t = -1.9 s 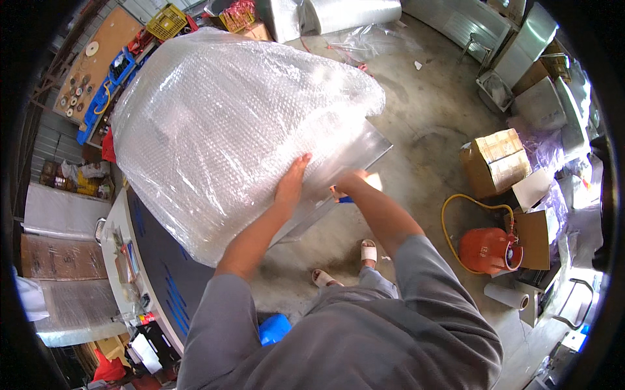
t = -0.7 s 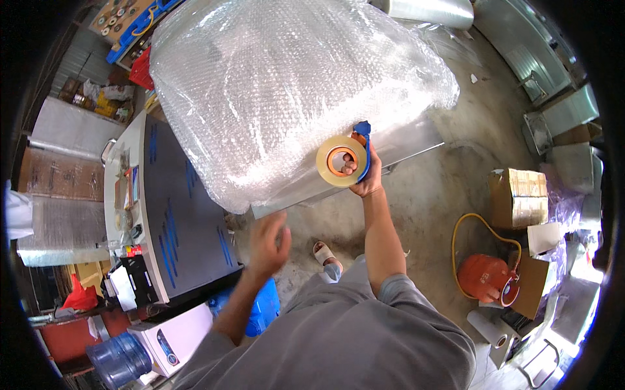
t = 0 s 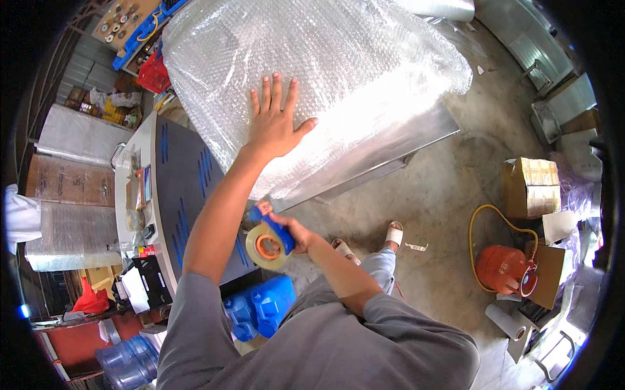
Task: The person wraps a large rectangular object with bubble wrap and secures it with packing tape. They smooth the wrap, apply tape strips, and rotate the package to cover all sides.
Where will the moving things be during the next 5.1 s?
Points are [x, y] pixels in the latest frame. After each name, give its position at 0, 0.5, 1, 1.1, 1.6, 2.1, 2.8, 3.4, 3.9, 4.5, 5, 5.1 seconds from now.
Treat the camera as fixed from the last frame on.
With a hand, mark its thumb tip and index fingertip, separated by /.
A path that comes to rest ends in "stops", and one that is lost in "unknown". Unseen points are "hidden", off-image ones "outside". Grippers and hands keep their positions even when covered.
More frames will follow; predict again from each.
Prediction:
blue and orange tape dispenser with tape roll: [270, 240] [300, 247] [431, 203] [431, 185] [421, 125] [429, 120] stops
large sheet of bubble wrap: [303, 78] [303, 78] [303, 78] [307, 72] [321, 58] [314, 56] [325, 58] [324, 58] [327, 56] [330, 68] [334, 75] [333, 76]
left hand: [313, 121]/[297, 80] [279, 177]/[304, 166] [233, 197]/[223, 197] [251, 186]/[236, 178] [296, 137]/[266, 129] [354, 63]/[335, 38] [363, 81]/[340, 46] [372, 95]/[342, 52] [364, 96]/[336, 56] [366, 95]/[334, 56] [364, 93]/[338, 53] [361, 96]/[338, 56]
right hand: [274, 211]/[263, 227] [285, 245]/[303, 241] [430, 185]/[422, 200] [426, 175]/[425, 189] [412, 150]/[416, 132] [447, 88]/[431, 88] [440, 101]/[428, 96] [433, 105]/[420, 106] [416, 119]/[402, 118] [421, 118]/[406, 118] [415, 123]/[401, 121] [407, 127]/[394, 127]

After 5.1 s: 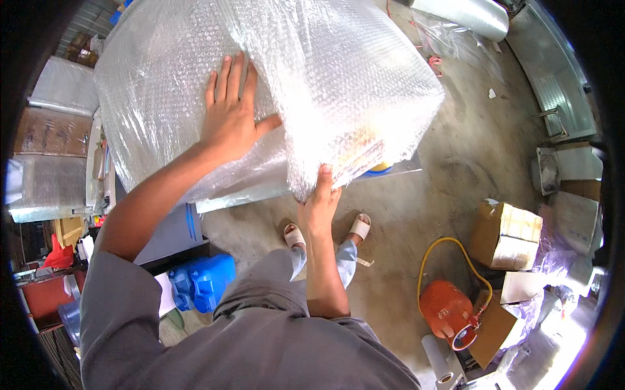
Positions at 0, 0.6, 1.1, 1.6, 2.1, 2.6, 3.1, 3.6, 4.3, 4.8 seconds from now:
blue and orange tape dispenser with tape roll: [367, 156] [367, 156] [367, 156] [361, 182] [328, 162] [265, 191] [252, 198] [269, 231] [331, 162] [310, 169]
large sheet of bubble wrap: [264, 80] [261, 79] [258, 55] [260, 56] [264, 55] [258, 62] [250, 63] stops
left hand: [276, 116]/[249, 65] [302, 153]/[258, 67] [289, 144]/[258, 74] [291, 143]/[259, 76] [291, 139]/[262, 69] [294, 136]/[264, 67] [284, 152]/[275, 83] [276, 156]/[292, 104] [272, 158]/[281, 105] [276, 152]/[271, 98]
right hand: [325, 165]/[318, 155] [303, 150]/[289, 162] [355, 170]/[355, 164] [353, 209]/[363, 187] [358, 143]/[325, 158] [289, 176]/[263, 184] [269, 177]/[249, 189] [252, 227]/[269, 222] [355, 137]/[330, 144] [335, 147]/[311, 152]

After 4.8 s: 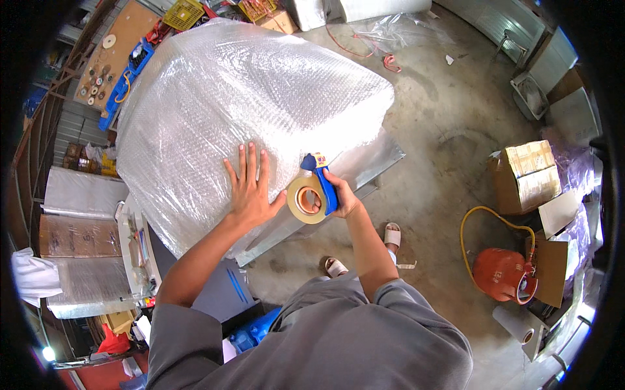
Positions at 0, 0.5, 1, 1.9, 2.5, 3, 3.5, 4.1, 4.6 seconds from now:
blue and orange tape dispenser with tape roll: [312, 193] [301, 230] [321, 225] [326, 194] [289, 232] [268, 245] [291, 264] [277, 228] [273, 230]
left hand: [281, 190]/[261, 151] [307, 209]/[313, 186] [279, 205]/[291, 186] [256, 183]/[243, 156] [245, 189]/[236, 159] [275, 196]/[242, 150] [269, 203]/[251, 156] [251, 211]/[253, 195] [243, 197]/[247, 196]
right hand: [326, 170]/[310, 182] [300, 202]/[292, 214] [301, 227]/[318, 221] [351, 168]/[329, 178] [298, 203]/[285, 217] [273, 221]/[263, 231] [277, 268]/[297, 258] [276, 239]/[295, 222] [272, 237]/[293, 226]

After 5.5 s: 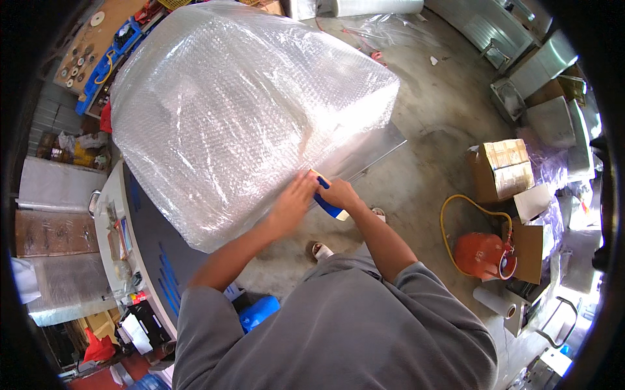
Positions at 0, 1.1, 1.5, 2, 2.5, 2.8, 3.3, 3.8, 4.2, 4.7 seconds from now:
blue and orange tape dispenser with tape roll: [328, 197] [372, 229] [405, 192] [374, 176] [276, 148] [265, 95] [249, 106] [258, 117] [248, 144] [278, 153]
left hand: [304, 200]/[313, 181] [298, 193]/[303, 173] [369, 166]/[365, 170] [354, 146]/[358, 148] [306, 9]/[307, 9] [305, 19]/[306, 17] [300, 61]/[302, 48] [258, 79]/[282, 48] [270, 75]/[285, 58] [273, 104]/[303, 96]
right hand: [317, 188]/[332, 193] [374, 216]/[367, 225] [408, 191]/[401, 193] [377, 178]/[378, 177] [273, 141]/[281, 159] [270, 75]/[259, 100] [249, 93]/[243, 110] [265, 92]/[262, 102] [258, 117]/[254, 133] [288, 117]/[276, 135]

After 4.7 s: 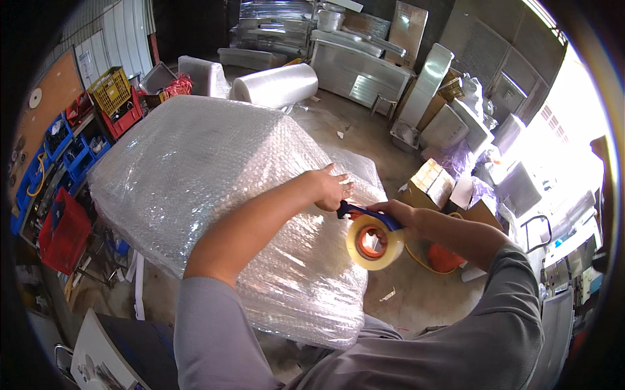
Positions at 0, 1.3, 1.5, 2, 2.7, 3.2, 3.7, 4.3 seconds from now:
blue and orange tape dispenser with tape roll: [373, 236] [415, 258] [405, 242] [424, 290] [430, 283] [422, 246] [417, 203] [400, 180]
left hand: [335, 204]/[348, 192] [334, 208]/[352, 195] [331, 210]/[348, 198] [341, 259]/[345, 220] [346, 172]/[330, 151] [398, 208]/[385, 198] [348, 216]/[341, 223] [343, 217]/[343, 222]
right hand: [369, 207]/[364, 224] [399, 231]/[402, 246] [383, 238]/[392, 247] [415, 285]/[423, 292] [426, 276]/[428, 285] [421, 239]/[421, 249] [414, 198]/[417, 206] [401, 178]/[398, 185]

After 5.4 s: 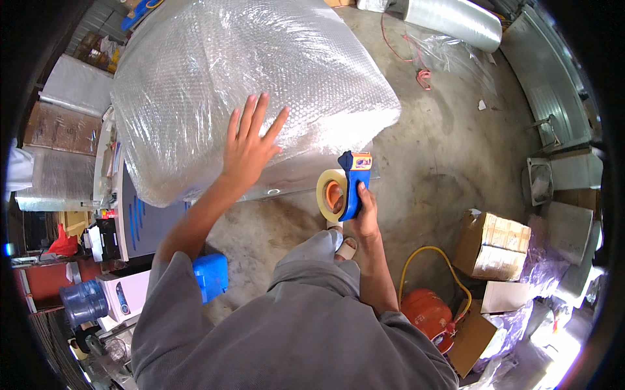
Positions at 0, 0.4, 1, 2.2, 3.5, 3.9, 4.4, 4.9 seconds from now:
blue and orange tape dispenser with tape roll: [343, 189] [346, 198] [312, 217] [317, 155] [329, 177] [320, 175] [311, 168] [335, 219]
left hand: [281, 148]/[286, 111] [279, 131]/[285, 100] [294, 192]/[302, 191] [288, 168]/[294, 141] [296, 158]/[312, 136] [300, 160]/[315, 137] [297, 154]/[313, 133] [305, 167]/[313, 145]
right hand: [364, 181]/[344, 186] [361, 192]/[344, 197] [314, 232]/[321, 202] [299, 162]/[324, 156] [329, 160]/[337, 178] [328, 156]/[325, 169] [331, 154]/[320, 154] [348, 212]/[335, 212]

